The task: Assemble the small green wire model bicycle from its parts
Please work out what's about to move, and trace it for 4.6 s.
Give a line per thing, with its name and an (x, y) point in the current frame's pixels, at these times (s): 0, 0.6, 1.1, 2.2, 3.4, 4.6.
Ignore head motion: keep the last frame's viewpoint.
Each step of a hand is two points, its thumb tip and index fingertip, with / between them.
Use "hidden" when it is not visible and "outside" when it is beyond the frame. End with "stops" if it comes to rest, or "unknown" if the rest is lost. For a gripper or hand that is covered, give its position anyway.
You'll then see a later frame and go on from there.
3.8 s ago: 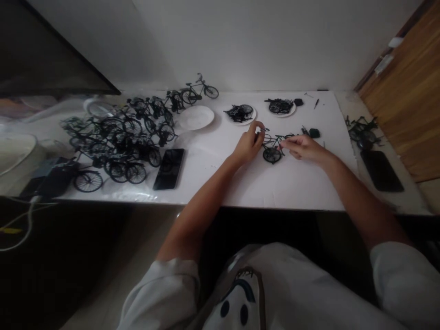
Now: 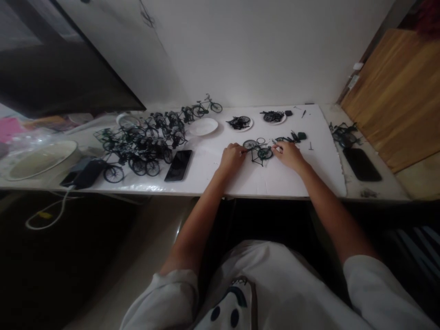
green wire bicycle frame: (258, 156) (259, 156) (258, 145) (260, 144) (257, 146) (250, 142)
left hand: (244, 153)/(247, 151) (246, 154)/(248, 153) (246, 149)/(248, 147) (259, 149)/(256, 147) (257, 150)/(255, 143) (250, 145)/(250, 139)
right hand: (273, 150)/(272, 151) (269, 155)/(269, 154) (270, 150)/(270, 150) (267, 151)/(264, 150) (263, 151)/(265, 150) (267, 158)/(263, 150)

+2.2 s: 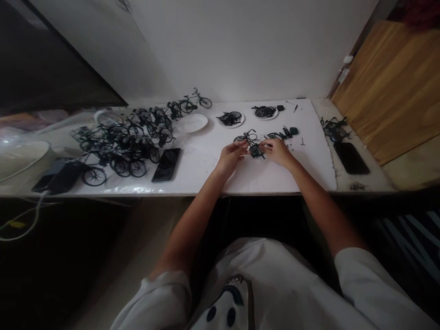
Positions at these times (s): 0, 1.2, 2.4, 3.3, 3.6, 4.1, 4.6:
green wire bicycle frame: (250, 140) (246, 143) (240, 139) (243, 123) (243, 122) (245, 123) (247, 126)
left hand: (250, 146)/(247, 143) (249, 147)/(246, 140) (241, 141)/(241, 135) (244, 124)/(243, 120) (244, 125)/(243, 120) (245, 128)/(245, 124) (246, 129)/(246, 124)
right hand: (259, 147)/(256, 147) (254, 147)/(257, 147) (260, 154)/(255, 146) (263, 147)/(261, 134) (264, 129)/(263, 127) (257, 142)/(261, 142) (257, 147)/(257, 145)

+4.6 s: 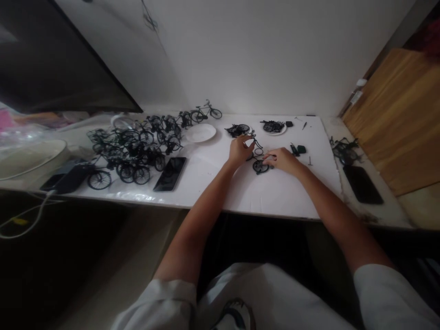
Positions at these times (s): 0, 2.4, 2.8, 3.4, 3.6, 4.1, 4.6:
green wire bicycle frame: (254, 142) (258, 146) (260, 144) (261, 145) (262, 145) (265, 144) (264, 138)
left hand: (253, 143)/(254, 138) (256, 147)/(257, 140) (257, 144)/(259, 138) (259, 144)/(259, 139) (260, 145)/(260, 140) (260, 141)/(257, 134) (260, 136)/(256, 136)
right hand: (263, 163)/(263, 160) (259, 159)/(260, 161) (260, 161)/(261, 162) (263, 150)/(267, 148) (263, 150)/(267, 150) (270, 142)/(273, 149) (272, 138)/(272, 143)

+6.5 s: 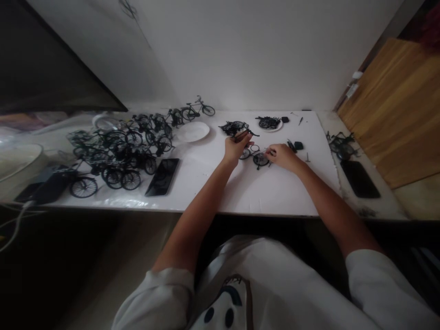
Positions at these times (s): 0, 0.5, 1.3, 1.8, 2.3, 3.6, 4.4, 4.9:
green wire bicycle frame: (246, 134) (246, 132) (248, 134) (248, 135) (252, 134) (253, 134) (253, 135) (258, 139)
small curved green mudguard: hidden (284, 164) (283, 161) (282, 140) (269, 137) (266, 144) (269, 141) (280, 134)
left hand: (253, 133)/(249, 133) (253, 133)/(249, 132) (254, 134)/(250, 133) (255, 135)/(251, 134) (257, 134)/(253, 133) (260, 135)/(258, 133) (259, 135)/(257, 139) (264, 143)/(262, 140)
right hand: (265, 156)/(266, 157) (272, 152)/(275, 154) (279, 169)/(282, 165) (274, 142)/(276, 142) (269, 139)/(272, 137) (261, 146)/(262, 145) (264, 141)/(264, 145) (271, 135)/(270, 133)

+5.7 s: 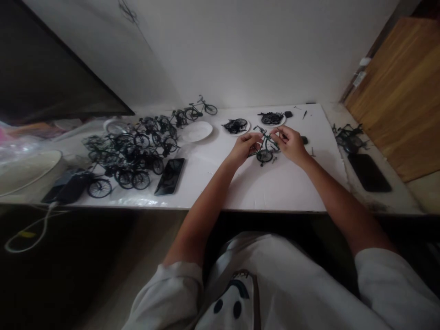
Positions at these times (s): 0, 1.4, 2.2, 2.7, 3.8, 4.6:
green wire bicycle frame: (265, 140) (265, 141) (263, 139) (262, 136) (256, 130) (260, 132)
left hand: (264, 134)/(261, 137) (263, 132)/(266, 138) (269, 140)/(265, 135) (266, 137)/(261, 136) (258, 127)/(253, 128) (261, 131)/(259, 130)
right hand: (270, 135)/(271, 135) (270, 139)/(269, 137) (271, 140)/(271, 136) (271, 138)/(271, 132) (269, 145)/(270, 145) (271, 143)/(273, 143)

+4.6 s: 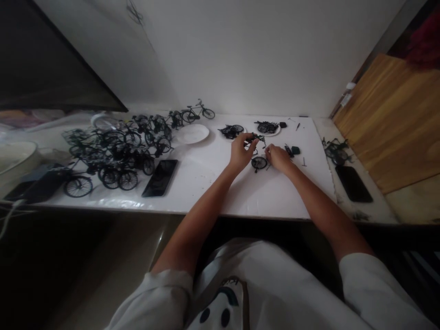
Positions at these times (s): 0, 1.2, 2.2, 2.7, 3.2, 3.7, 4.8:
left hand: (258, 139)/(255, 138) (265, 144)/(262, 143) stops
right hand: (266, 151)/(267, 151) (267, 139)/(264, 137) stops

